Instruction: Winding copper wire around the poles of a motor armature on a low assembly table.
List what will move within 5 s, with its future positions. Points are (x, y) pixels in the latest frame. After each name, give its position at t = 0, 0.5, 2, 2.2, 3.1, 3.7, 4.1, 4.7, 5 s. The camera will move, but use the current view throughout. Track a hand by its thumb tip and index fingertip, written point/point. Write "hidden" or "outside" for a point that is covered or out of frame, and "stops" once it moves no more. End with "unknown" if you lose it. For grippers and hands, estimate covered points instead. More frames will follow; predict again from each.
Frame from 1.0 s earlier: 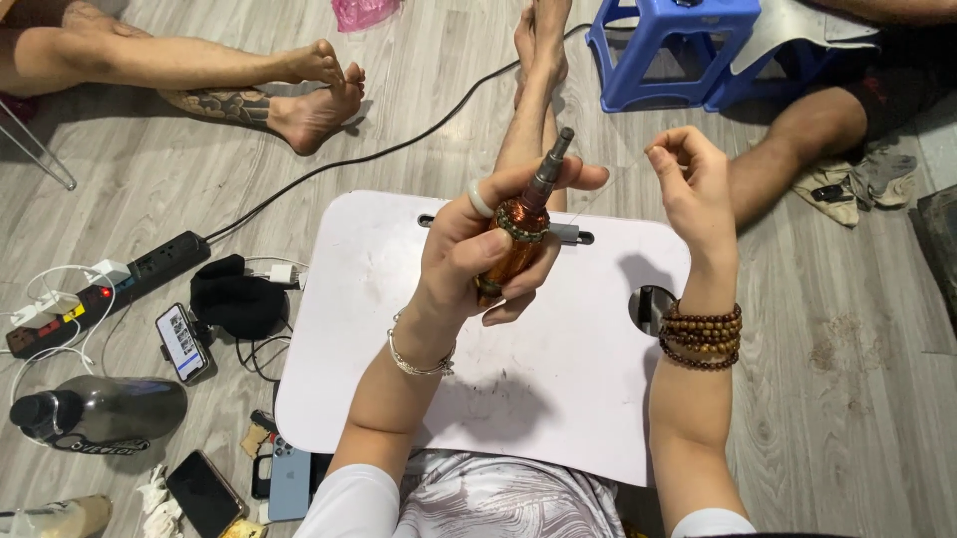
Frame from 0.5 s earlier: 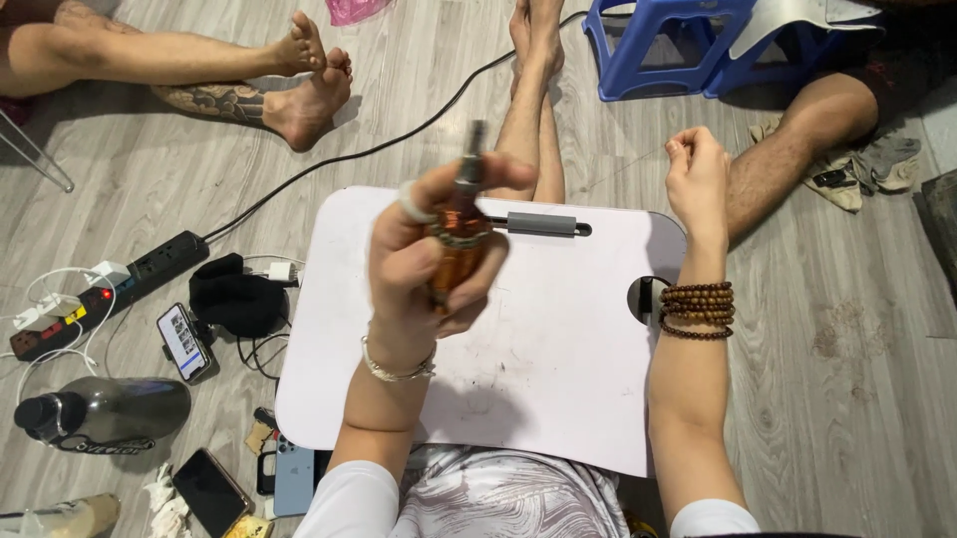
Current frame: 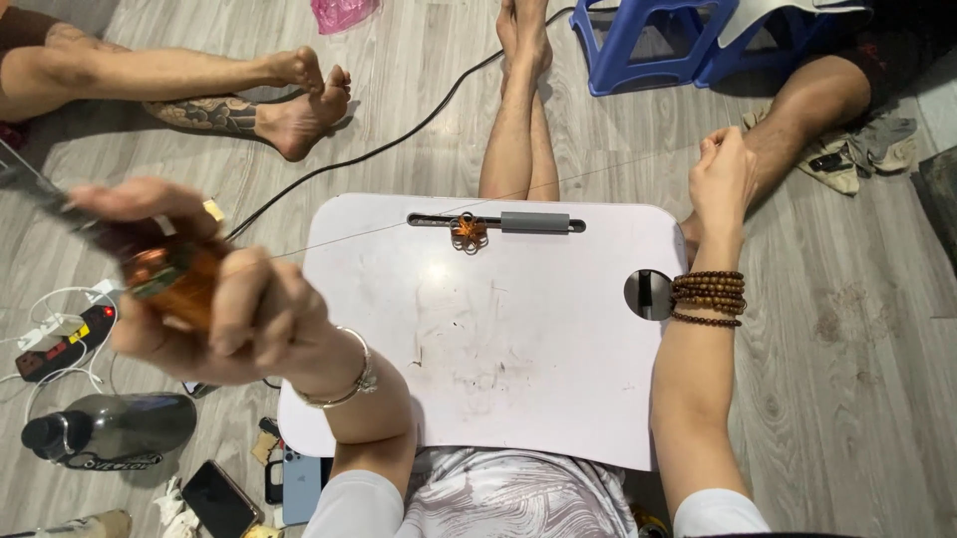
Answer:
copper-wound motor armature: (162, 273) (335, 273) (547, 211) (545, 215) (532, 173) (537, 178) (544, 194) (549, 201) (544, 205)
left hand: (155, 313)/(84, 185) (337, 283)/(308, 181) (534, 200)/(568, 135) (531, 202)/(561, 136) (511, 126)/(541, 122) (524, 164)/(546, 115) (526, 185)/(554, 125) (539, 200)/(565, 137) (529, 201)/(561, 138)
right hand: (710, 145)/(710, 144) (826, 187)/(847, 153) (567, 218)/(585, 204) (566, 219)/(568, 207) (553, 164)/(544, 161) (556, 181)/(550, 177) (561, 210)/(559, 203) (573, 213)/(571, 208) (582, 209)/(585, 205)

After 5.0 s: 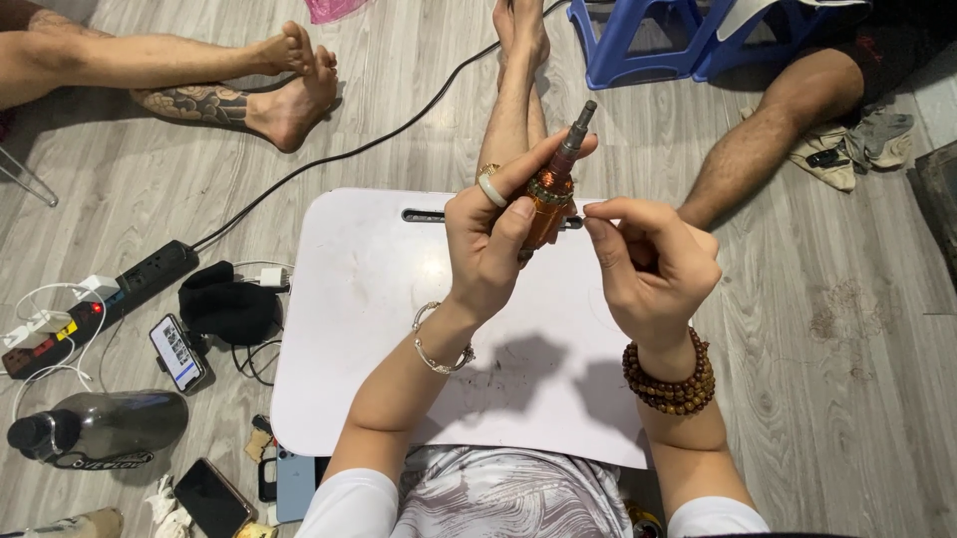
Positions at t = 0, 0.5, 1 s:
right hand: (585, 210)/(588, 206) (581, 218)/(581, 217) (563, 244)/(563, 247)

